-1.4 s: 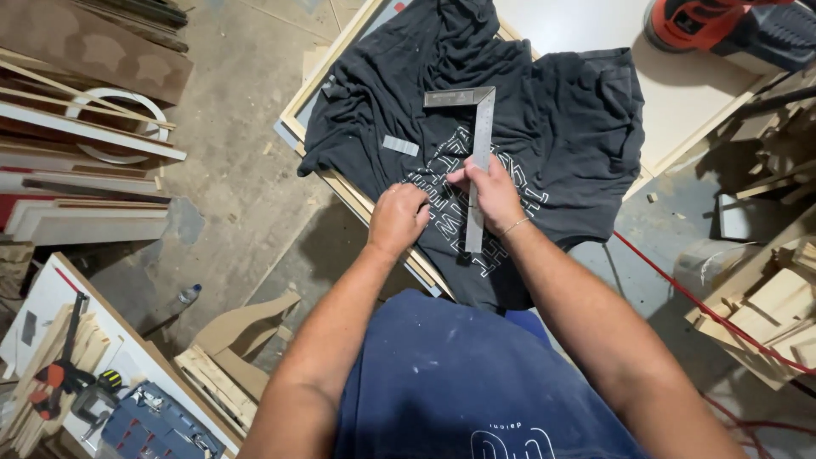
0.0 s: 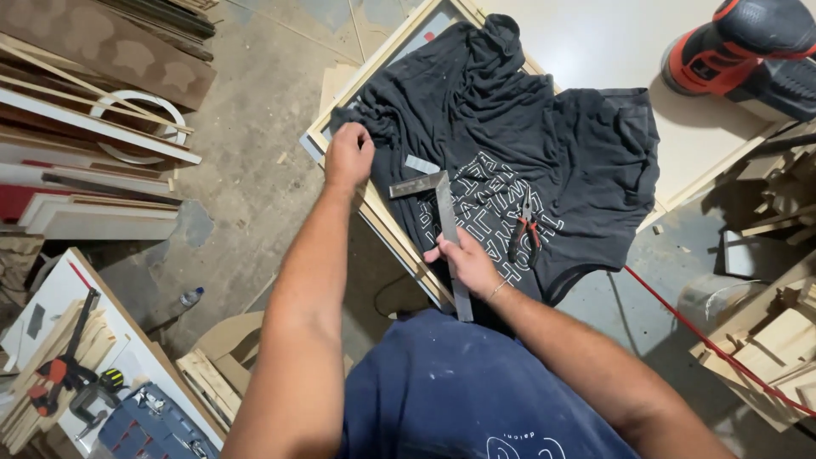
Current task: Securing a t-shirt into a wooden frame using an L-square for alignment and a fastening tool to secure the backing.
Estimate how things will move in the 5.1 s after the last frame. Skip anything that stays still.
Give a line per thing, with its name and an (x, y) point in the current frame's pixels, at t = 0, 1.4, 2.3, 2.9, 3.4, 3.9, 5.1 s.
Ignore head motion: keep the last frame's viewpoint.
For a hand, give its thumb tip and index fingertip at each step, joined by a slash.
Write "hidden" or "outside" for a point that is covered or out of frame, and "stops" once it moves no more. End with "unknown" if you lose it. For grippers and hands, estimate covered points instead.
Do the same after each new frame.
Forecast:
metal L-square: (446, 210) (393, 180) (401, 170) (396, 159) (394, 158) (392, 164) (392, 165)
left hand: (369, 142)/(366, 144) (348, 175)/(344, 181) (342, 173)/(338, 176) stops
right hand: (441, 243)/(435, 241) (403, 215)/(393, 198) (408, 205)/(404, 175) (406, 195)/(402, 159) (408, 192)/(403, 156) (406, 196)/(402, 161) (401, 202)/(403, 166)

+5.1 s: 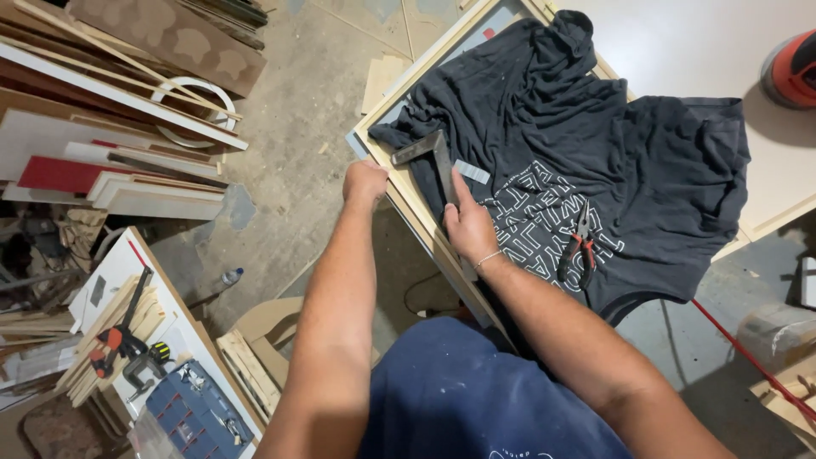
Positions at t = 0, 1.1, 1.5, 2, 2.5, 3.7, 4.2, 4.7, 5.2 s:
metal L-square: (444, 168) (443, 176) (441, 177) (446, 174) (440, 177) (438, 179) (442, 177) (582, 221) (646, 271)
left hand: (386, 172)/(383, 169) (384, 172)/(382, 170) (384, 171)/(382, 170) (383, 172)/(382, 170) (383, 171)/(382, 170) (384, 171)/(382, 169) (385, 171)/(382, 168) (392, 164)/(385, 167) (441, 235)/(435, 239)
right hand: (450, 208)/(454, 169) (449, 213)/(454, 174) (443, 215)/(451, 176) (444, 216)/(453, 177) (442, 217)/(450, 178) (440, 216)/(448, 178) (441, 218)/(451, 178) (572, 263)/(594, 221) (635, 314)/(664, 271)

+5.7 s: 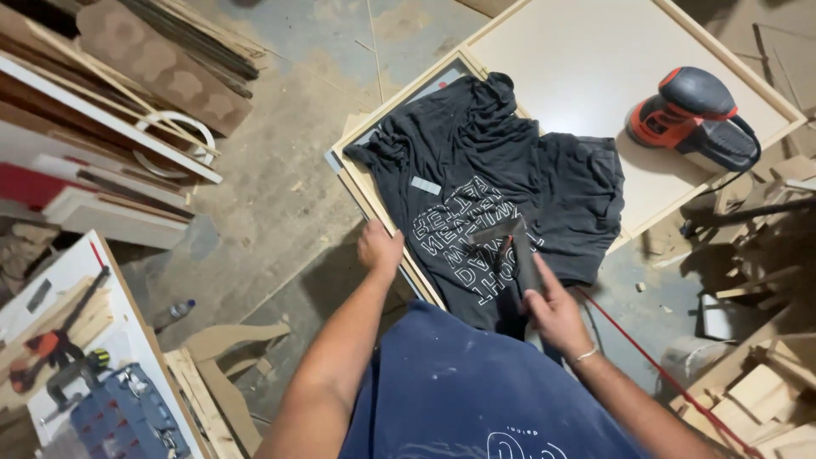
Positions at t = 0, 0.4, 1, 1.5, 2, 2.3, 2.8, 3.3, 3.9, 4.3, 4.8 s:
metal L-square: (524, 255) (447, 232) (441, 229) (573, 230) (557, 179) (563, 192) stops
red and black pliers: (509, 242) (509, 242) (509, 242) (509, 242) (509, 242) (507, 236) (513, 286) (533, 286) (540, 292) (544, 299) (537, 286)
silver strip of brad nails: (426, 186) (426, 186) (426, 186) (426, 186) (432, 199) (436, 207) (473, 255) (491, 265) (502, 269) (508, 277) (504, 258)
left hand: (400, 234)/(388, 231) (433, 277)/(427, 255) (435, 285)/(420, 258) (424, 217)/(424, 208) (427, 194)/(425, 187) (437, 217)/(433, 214) (475, 263)/(477, 254) (495, 271)/(496, 263) (502, 274)/(505, 267) (509, 278)/(511, 270) (505, 259)/(506, 257)
right hand: (530, 294)/(535, 255) (464, 261)/(454, 227) (456, 257)/(449, 223) (567, 258)/(581, 225) (536, 224)/(545, 213) (498, 255)/(520, 213) (512, 301)/(505, 282) (537, 304)/(525, 271) (542, 309)/(531, 282) (540, 314)/(532, 299) (520, 300)/(520, 299)

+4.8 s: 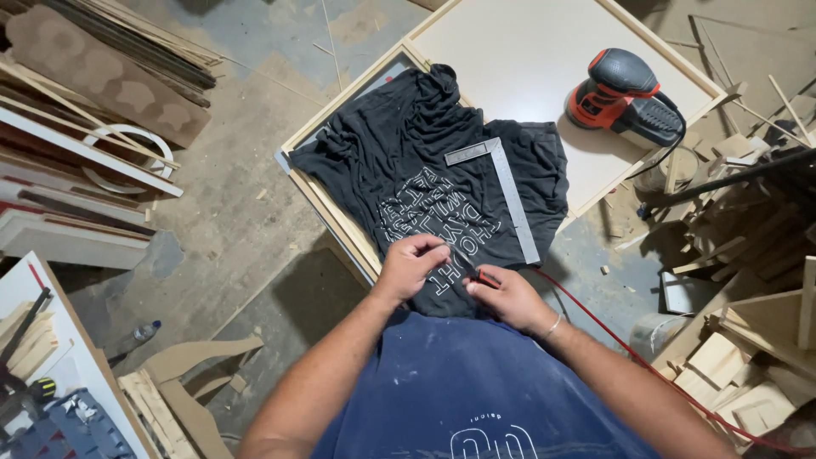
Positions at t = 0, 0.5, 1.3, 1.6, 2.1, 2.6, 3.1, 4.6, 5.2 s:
red and black pliers: (479, 273) (470, 258) (441, 245) (441, 248) (441, 241) (443, 242) (442, 249) (443, 261) (464, 233)
silver strip of brad nails: (447, 249) (440, 228) (416, 225) (417, 224) (419, 225) (418, 225) (417, 227) (419, 229) (420, 237)
left hand: (448, 249)/(448, 247) (439, 233)/(445, 226) (415, 237)/(417, 229) (423, 234)/(424, 228) (429, 240)/(431, 235) (436, 248)/(432, 237) (430, 246)/(432, 244) (430, 245)/(433, 249) (429, 267)/(432, 263)
right hand: (465, 289)/(466, 288) (457, 275)/(458, 274) (435, 256)/(432, 255) (434, 257)/(426, 239) (438, 257)/(432, 228) (442, 259)/(438, 230) (441, 264)/(438, 236) (442, 262)/(439, 267) (438, 263)/(440, 261)

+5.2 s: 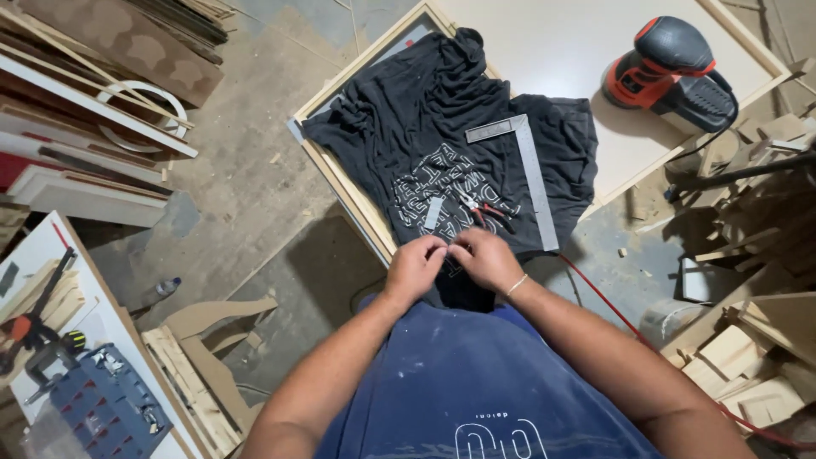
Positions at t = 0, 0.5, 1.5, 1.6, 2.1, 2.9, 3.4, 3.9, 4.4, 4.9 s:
metal L-square: (530, 162) (530, 162) (530, 162) (530, 162) (530, 162) (530, 162) (530, 162) (533, 158) (543, 149) (530, 180)
left hand: (444, 249)/(448, 244) (430, 280)/(433, 275) (421, 293)/(423, 291) (422, 293)/(425, 292) (438, 310)/(437, 306) (415, 318)/(415, 315) (429, 279)/(427, 276) (418, 282)/(411, 283) (420, 280)/(415, 283) (412, 284)/(412, 282)
right hand: (453, 245)/(455, 243) (435, 280)/(433, 282) (449, 292)/(450, 289) (449, 284)/(450, 282) (450, 310)/(453, 302) (488, 301)/(454, 289) (519, 240)/(511, 224) (533, 203)/(544, 175) (549, 184)/(550, 173) (554, 234)/(545, 219)

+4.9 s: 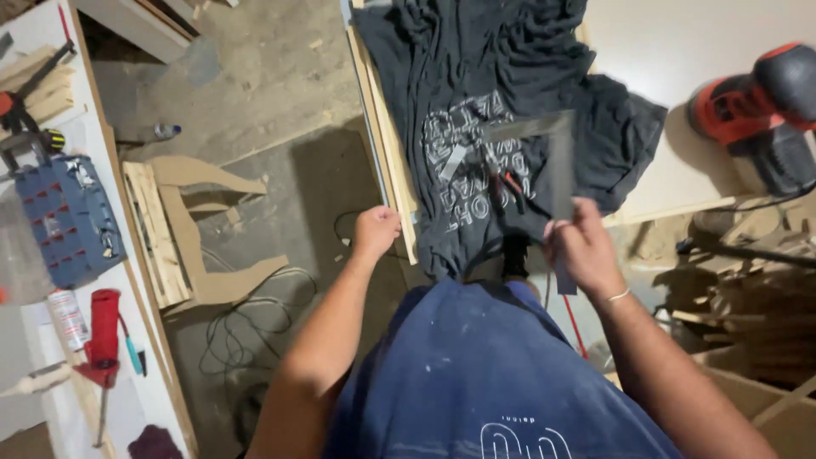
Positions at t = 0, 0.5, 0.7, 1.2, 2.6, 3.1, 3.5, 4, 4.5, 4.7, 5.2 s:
metal L-square: (561, 163) (469, 218) (466, 224) (474, 220) (464, 234) (469, 238) (472, 240) (467, 240) (463, 239) (463, 240) (549, 243)
right hand: (559, 227)/(557, 209) (488, 270)/(488, 226) (485, 272)/(484, 229) (483, 276)/(486, 231) (470, 287)/(478, 246) (465, 291)/(475, 250) (465, 291)/(476, 250) (464, 292)/(475, 251) (464, 291)/(473, 251) (464, 293)/(472, 252) (537, 291)/(556, 257)

